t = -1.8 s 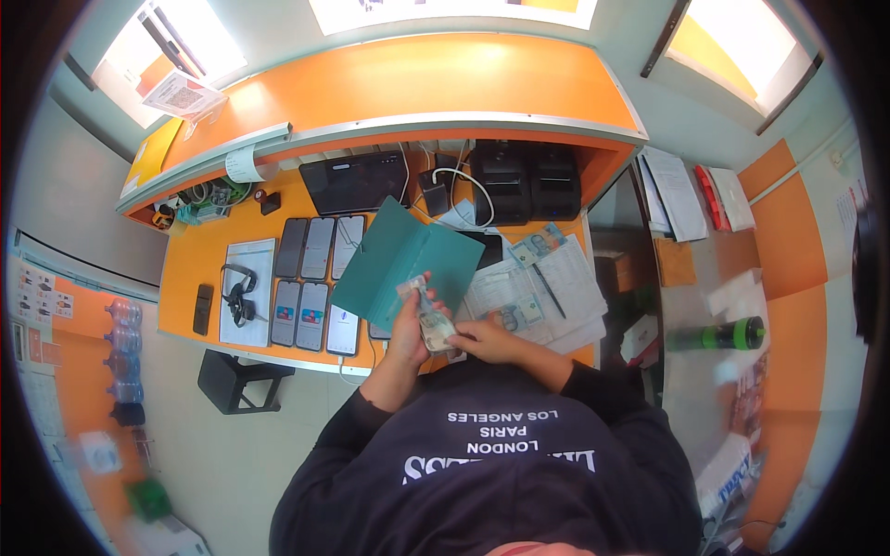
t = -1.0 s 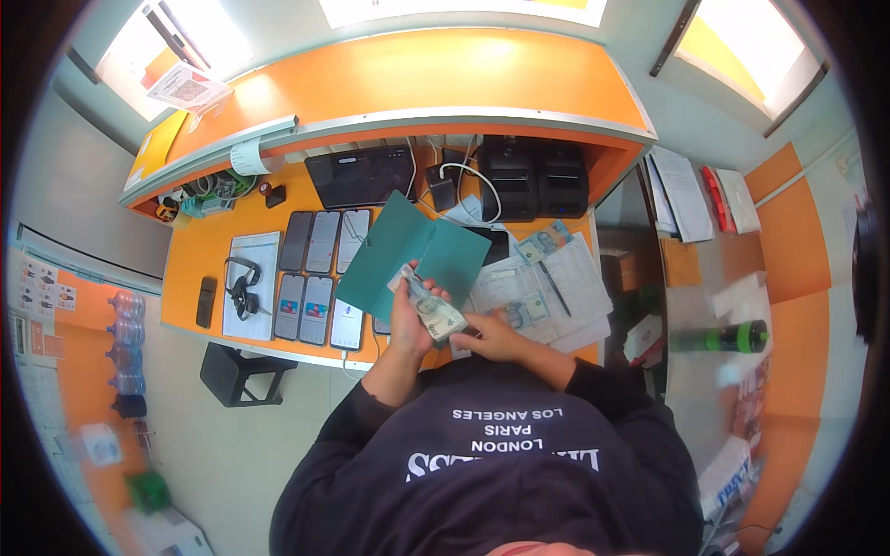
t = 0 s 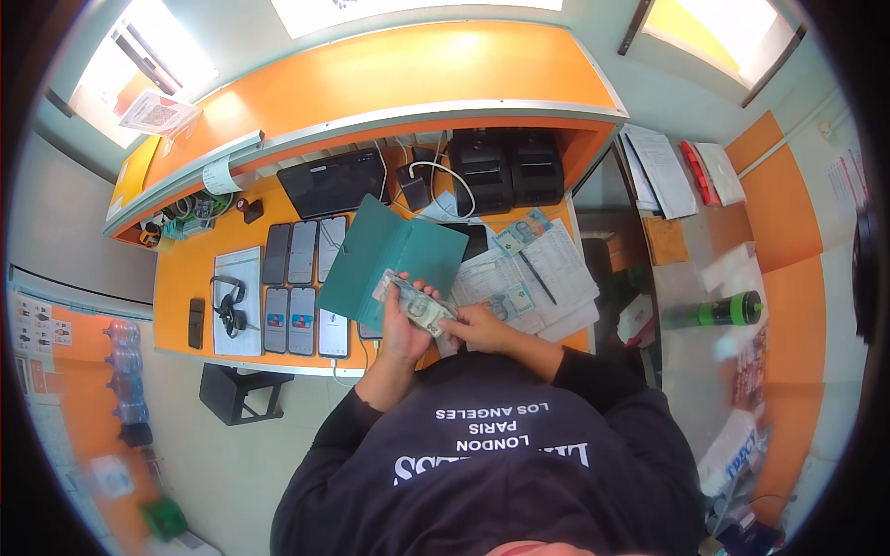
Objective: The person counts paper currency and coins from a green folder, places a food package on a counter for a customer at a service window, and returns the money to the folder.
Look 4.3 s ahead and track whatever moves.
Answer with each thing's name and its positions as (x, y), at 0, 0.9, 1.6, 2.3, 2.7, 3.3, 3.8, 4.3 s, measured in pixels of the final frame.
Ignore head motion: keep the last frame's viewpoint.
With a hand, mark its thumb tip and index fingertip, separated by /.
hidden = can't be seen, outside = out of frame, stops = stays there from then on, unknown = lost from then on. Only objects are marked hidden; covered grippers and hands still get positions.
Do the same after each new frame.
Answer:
bunch of banknotes: (421, 307) (427, 303) (423, 303) (459, 290) (488, 287) (554, 311) (636, 272) (608, 283)
left hand: (393, 281)/(406, 276) (402, 281)/(414, 273) (411, 282)/(418, 276) (456, 273)/(449, 260) (488, 271)/(482, 258) (558, 298)/(549, 285) (488, 309)/(468, 287) (420, 302)/(386, 282)
right hand: (439, 323)/(446, 338) (445, 325)/(450, 337) (459, 304)/(463, 300) (533, 266)/(531, 263) (613, 287)/(607, 298) (559, 308)/(546, 298) (637, 272)/(629, 266) (611, 280)/(604, 268)

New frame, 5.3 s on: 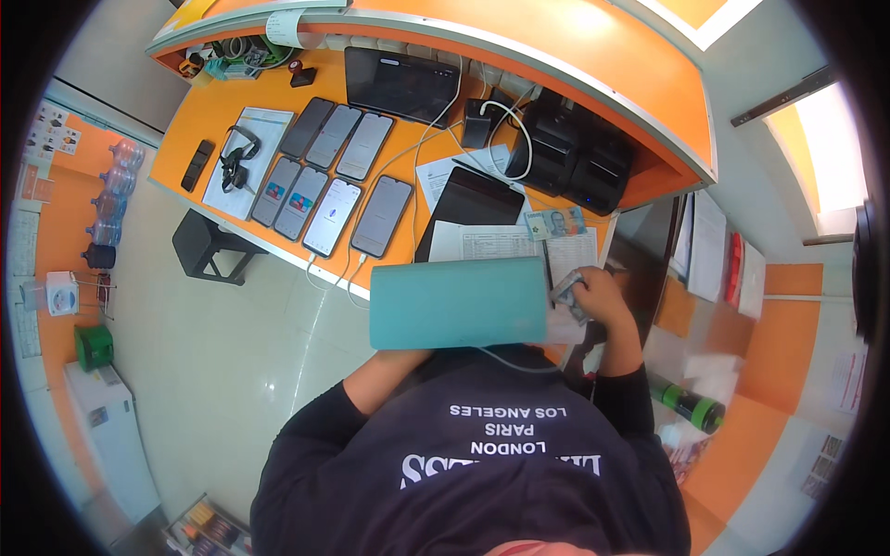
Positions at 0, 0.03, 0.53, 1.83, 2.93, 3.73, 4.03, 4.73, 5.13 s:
green expanding folder: (458, 302) (456, 300) (457, 275) (448, 254) (447, 248) stops
bunch of banknotes: (569, 295) (568, 296) (530, 297) (510, 227) (521, 220) stops
left hand: (459, 295)/(463, 280) (458, 294)/(463, 279) (440, 311)/(456, 294) (460, 335)/(456, 321) stops
right hand: (576, 286)/(572, 282) (575, 289)/(571, 286) (543, 298)/(512, 274) (515, 227)/(494, 198) (525, 220)/(506, 187) unknown

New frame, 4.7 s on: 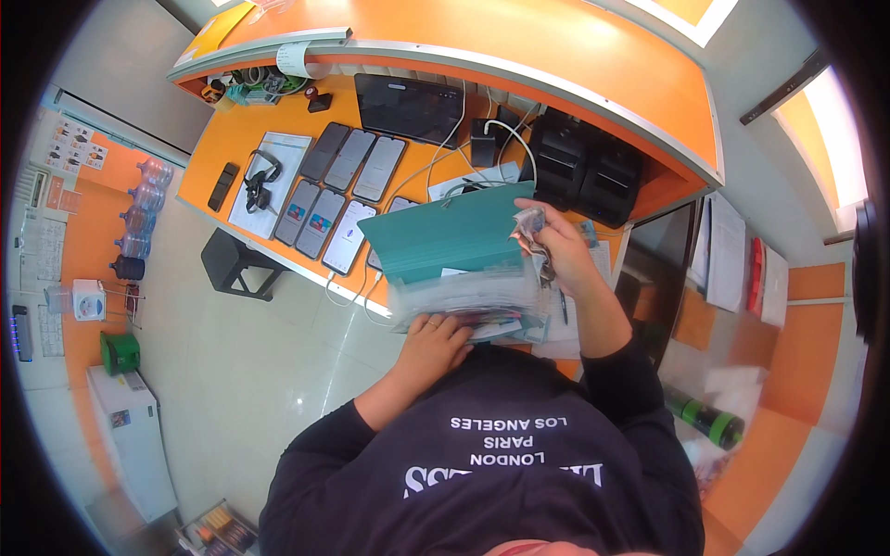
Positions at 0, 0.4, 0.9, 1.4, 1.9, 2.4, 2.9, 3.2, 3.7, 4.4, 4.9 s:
green expanding folder: (456, 264) (457, 264) (460, 269) (461, 272) (451, 281) (442, 287) (460, 294) (459, 290) (464, 291) stops
bunch of banknotes: (530, 234) (532, 234) (534, 237) (531, 243) (463, 292) (477, 289) hidden hidden hidden hidden hidden
left hand: (467, 348)/(467, 332) (467, 346)/(468, 331) (465, 345)/(467, 329) (465, 345)/(467, 330) (462, 343)/(464, 329) (467, 344)/(467, 329) (466, 349)/(467, 330) (467, 345)/(470, 329) (468, 343)/(473, 325) (473, 338)/(459, 311) (464, 344)/(453, 326)
right hand: (535, 233)/(517, 203) (535, 229)/(517, 202) (536, 236)/(525, 214) (534, 246)/(531, 223) (472, 289)/(467, 262) (483, 278)/(475, 264) (471, 302)/(468, 291) (449, 307)/(449, 298) (472, 297)/(471, 288) stops

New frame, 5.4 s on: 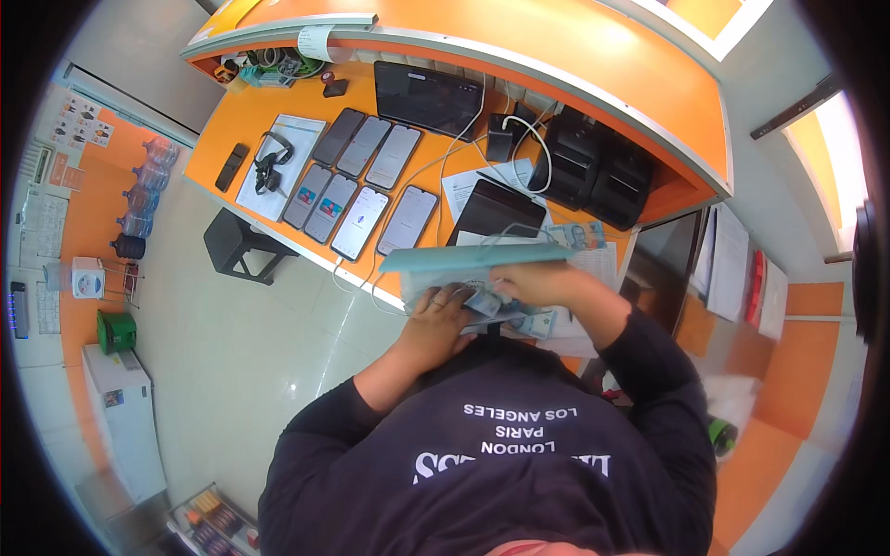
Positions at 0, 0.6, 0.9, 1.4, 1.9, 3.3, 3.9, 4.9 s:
green expanding folder: (473, 281) (469, 270) (459, 286) (465, 281) (465, 241) (454, 229) stops
bunch of banknotes: (485, 299) (559, 254) (557, 242) (575, 235) (526, 315) (527, 320) (524, 278) (515, 288)
blue banknote: (528, 321) (528, 321) (528, 321) (528, 321) hidden (520, 279) (510, 244) hidden
left hand: (473, 335)/(472, 315) (467, 333)/(473, 306) (464, 317)/(471, 288) (463, 294)/(470, 268) (465, 274)/(469, 237) (508, 333)/(524, 299) (518, 244)/(545, 239) (519, 261)/(535, 253)
right hand: (500, 290)/(496, 284) (550, 245)/(554, 236) (543, 252)/(556, 246) (582, 236)/(571, 235) (526, 312)/(525, 302) (525, 316)/(525, 298) (523, 295)/(520, 298) (520, 293)/(522, 273)

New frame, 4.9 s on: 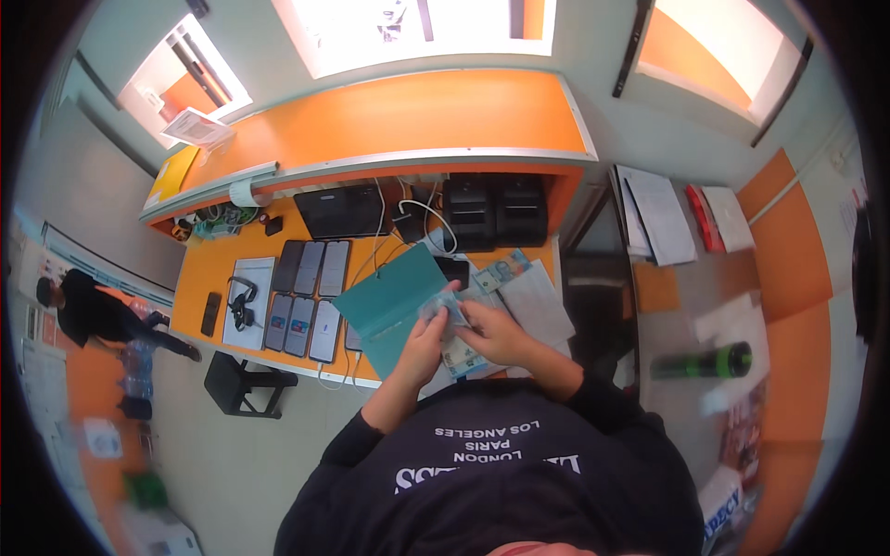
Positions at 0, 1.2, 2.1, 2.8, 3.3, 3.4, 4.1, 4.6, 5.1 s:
bunch of banknotes: (451, 331) (455, 335) (454, 344) (463, 315) (456, 318) (455, 320) (465, 329) (462, 335) (462, 340)
left hand: (442, 308)/(455, 297) (444, 339)/(439, 323) (451, 347)/(455, 333) (457, 325)/(453, 315) (454, 328)/(454, 318) (452, 329)/(452, 320) (460, 336)/(452, 329) (457, 340)/(453, 337) (457, 346)/(455, 341)
right hand: (456, 333)/(453, 317) (464, 335)/(465, 317) (468, 339)/(454, 339) (471, 320)/(469, 306) (467, 322)/(458, 309) (466, 324)/(460, 314) (471, 327)/(468, 323) (472, 338)/(468, 330) (470, 340)/(470, 335)

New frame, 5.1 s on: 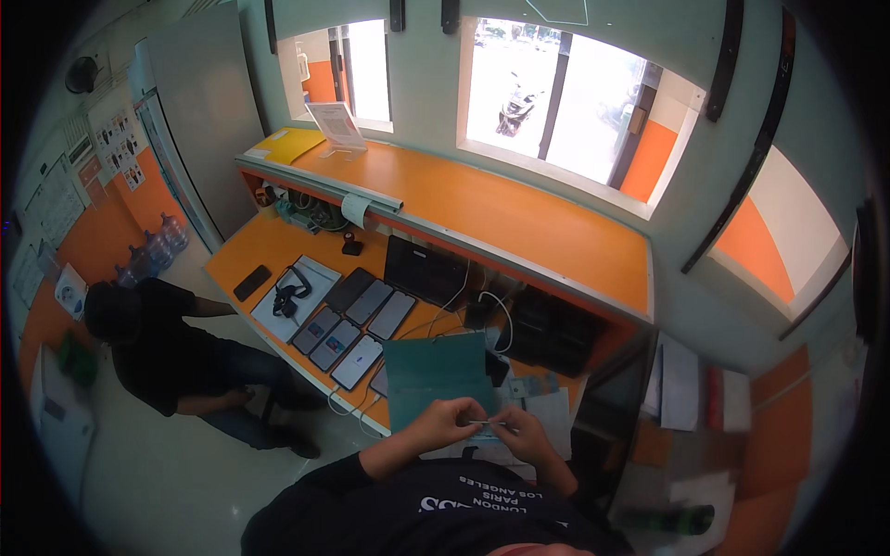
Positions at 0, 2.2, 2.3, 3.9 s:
bunch of banknotes: (485, 424) (461, 445) (459, 446) (493, 442)
left hand: (480, 427)/(480, 423) (450, 448)/(449, 442) (451, 449)/(449, 444) (489, 446)/(488, 438)
right hand: (492, 427)/(493, 423) (466, 444)/(466, 437) (464, 444)/(464, 437) (498, 447)/(499, 440)

